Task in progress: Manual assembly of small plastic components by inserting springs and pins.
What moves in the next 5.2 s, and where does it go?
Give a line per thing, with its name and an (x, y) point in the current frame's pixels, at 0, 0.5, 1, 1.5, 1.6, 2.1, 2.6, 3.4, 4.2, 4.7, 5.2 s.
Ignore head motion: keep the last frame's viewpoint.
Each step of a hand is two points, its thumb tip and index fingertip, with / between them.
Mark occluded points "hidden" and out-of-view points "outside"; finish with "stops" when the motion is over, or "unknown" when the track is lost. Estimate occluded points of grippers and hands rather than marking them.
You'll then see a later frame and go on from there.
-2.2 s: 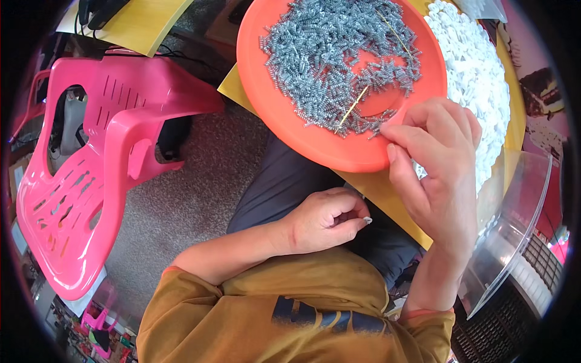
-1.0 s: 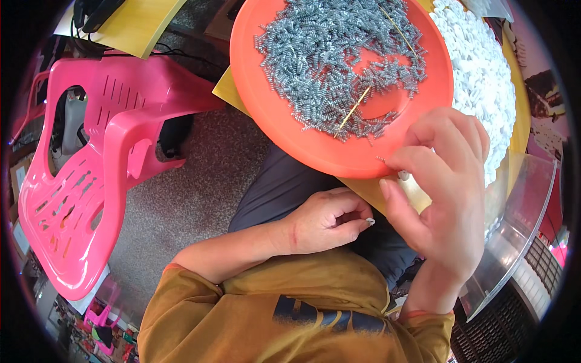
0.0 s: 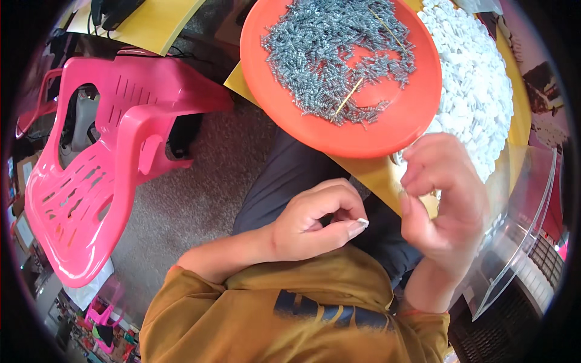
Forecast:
white oval plastic piece: (362, 221) (380, 264) (384, 273) (383, 277) (381, 272) (379, 272) (377, 263) (366, 250) (360, 250) (352, 244) (355, 245)
small metal spring: (403, 191) (394, 261) (393, 275) (393, 278) (391, 279) (385, 271) (381, 265) (367, 252) (368, 252) (360, 246) (364, 247)
white oval plastic piece: hidden (398, 154) (398, 154) (398, 154) (398, 154) (398, 154) (398, 154) (398, 154) (398, 154) (391, 175) (397, 180)
left hand: (356, 226)/(357, 220) (372, 264)/(390, 260) (377, 274)/(381, 273) (372, 280)/(391, 267) (365, 270)/(384, 255) (369, 274)/(381, 266) (369, 269)/(377, 261) (359, 255)/(364, 243) (350, 249)/(356, 240) (341, 244)/(348, 233) (345, 245)/(353, 233)
right hand: (405, 192)/(418, 188) (395, 267)/(408, 264) (391, 281)/(396, 274) (404, 278)/(396, 275) (403, 280)/(394, 277) (393, 274)/(388, 268) (381, 267)/(388, 264) (369, 255)/(370, 252) (401, 202)/(420, 187) (394, 184)/(401, 176) (397, 184)/(406, 176)

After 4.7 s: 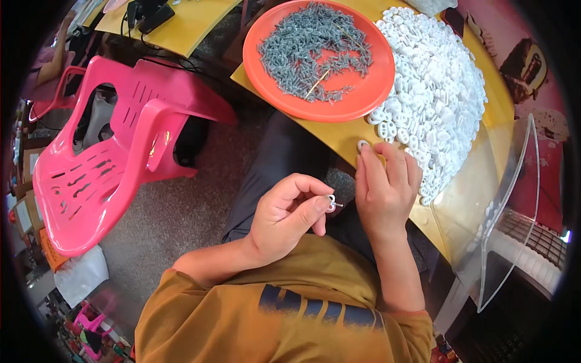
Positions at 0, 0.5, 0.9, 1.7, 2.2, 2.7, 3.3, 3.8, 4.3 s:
white oval plastic piece: (330, 203) (332, 201) (340, 204) (357, 213) (358, 213) (357, 209) (358, 209) (363, 219) (363, 227)
small metal spring: (339, 205) (341, 203) (349, 207) (367, 216) (366, 216) (363, 212) (362, 211) hidden hidden
white oval plastic piece: (362, 146) (369, 152) (372, 173) (380, 213) (378, 216) (373, 212) (369, 210) (374, 215) (372, 221)
right hand: (367, 157)/(371, 146) (371, 158)/(376, 146) (369, 180)/(376, 170) (386, 221)/(385, 196) (376, 227)/(382, 201) (371, 222)/(379, 198) (365, 220)/(374, 199) (376, 223)/(377, 200) (358, 239)/(378, 202)

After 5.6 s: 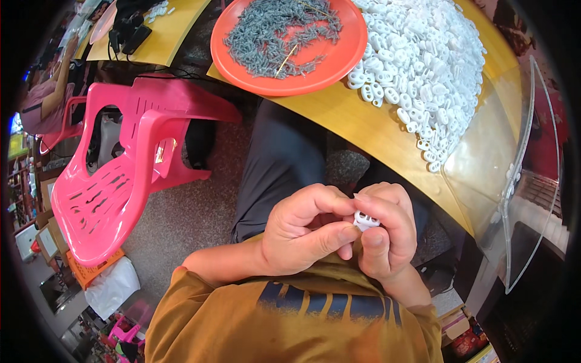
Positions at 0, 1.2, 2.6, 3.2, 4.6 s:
white oval plastic piece: (365, 222) (531, 202) hidden hidden hidden
white oval plastic piece: (367, 219) (531, 202) hidden hidden hidden
left hand: (347, 233)/(353, 212) (534, 206)/(534, 175) (285, 191)/(286, 186) (231, 209)/(232, 203) (275, 250)/(285, 249)
right hand: (361, 230)/(358, 196) (397, 241)/(407, 230) (377, 223)/(381, 220) (397, 200)/(398, 194) (372, 146)/(363, 134)

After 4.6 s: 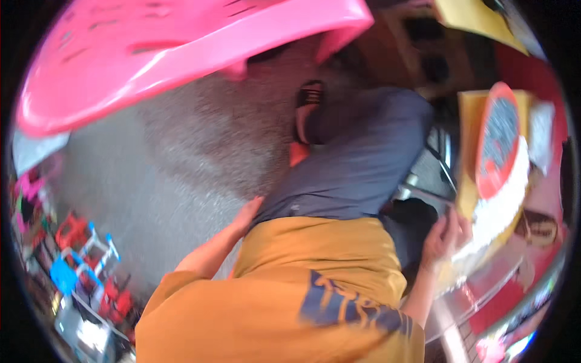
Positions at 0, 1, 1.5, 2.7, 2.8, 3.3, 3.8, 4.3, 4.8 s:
left hand: (261, 200)/(268, 204) (234, 202)/(243, 206) (311, 91)/(314, 97) (266, 55)/(278, 35) (219, 32)/(253, 21) outside outside outside outside
right hand: (447, 219)/(455, 212) (451, 229)/(456, 226) (421, 293)/(417, 280) (435, 298)/(435, 288) (435, 298)/(436, 290) (429, 305)/(431, 300) (431, 304)/(433, 299) (430, 302)/(433, 297) (436, 297)/(439, 291)

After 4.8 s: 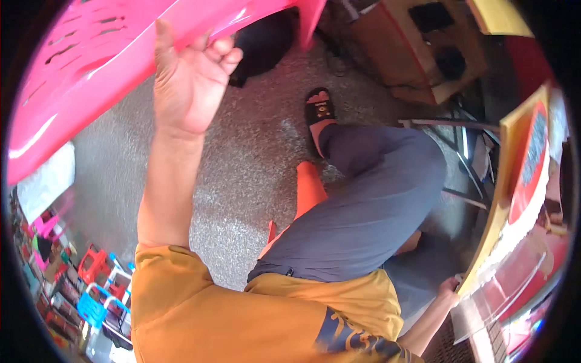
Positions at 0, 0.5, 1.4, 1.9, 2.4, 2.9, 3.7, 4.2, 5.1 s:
left hand: (152, 26)/(199, 13) (154, 27)/(199, 3) (150, 45)/(190, 33) (152, 56)/(193, 53) (158, 49)/(203, 38) (387, 204)/(389, 190) (408, 231)/(414, 226) (414, 231)/(418, 225) (477, 221)/(469, 221)
right hand: (462, 290)/(464, 284) (460, 289)/(462, 278) (460, 296)/(462, 278) (453, 299)/(452, 277) (457, 294)/(457, 274) (443, 291)/(442, 289) unknown

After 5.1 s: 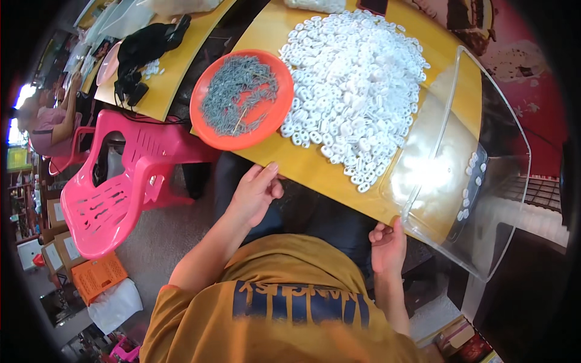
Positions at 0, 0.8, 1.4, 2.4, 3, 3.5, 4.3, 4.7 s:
white oval plastic piece: hidden (338, 168) (338, 166) (308, 210) (256, 183) (264, 184) (245, 163) (263, 171)
small metal spring: hidden hidden hidden hidden hidden (265, 124) (244, 137) (237, 161)
left hand: (274, 164)/(279, 169) (280, 194)/(285, 196) (325, 170)/(336, 160) (294, 208)/(299, 206) (234, 176)/(239, 171) (242, 178)/(250, 172) (220, 157)/(223, 144) (237, 170)/(234, 156)
right hand: (402, 218)/(393, 216) (394, 232)/(382, 230) (358, 231)/(357, 229) (308, 213)/(309, 203) (278, 134)/(276, 125) (275, 118)/(275, 115) (246, 136)/(251, 119) (242, 161)/(250, 132)

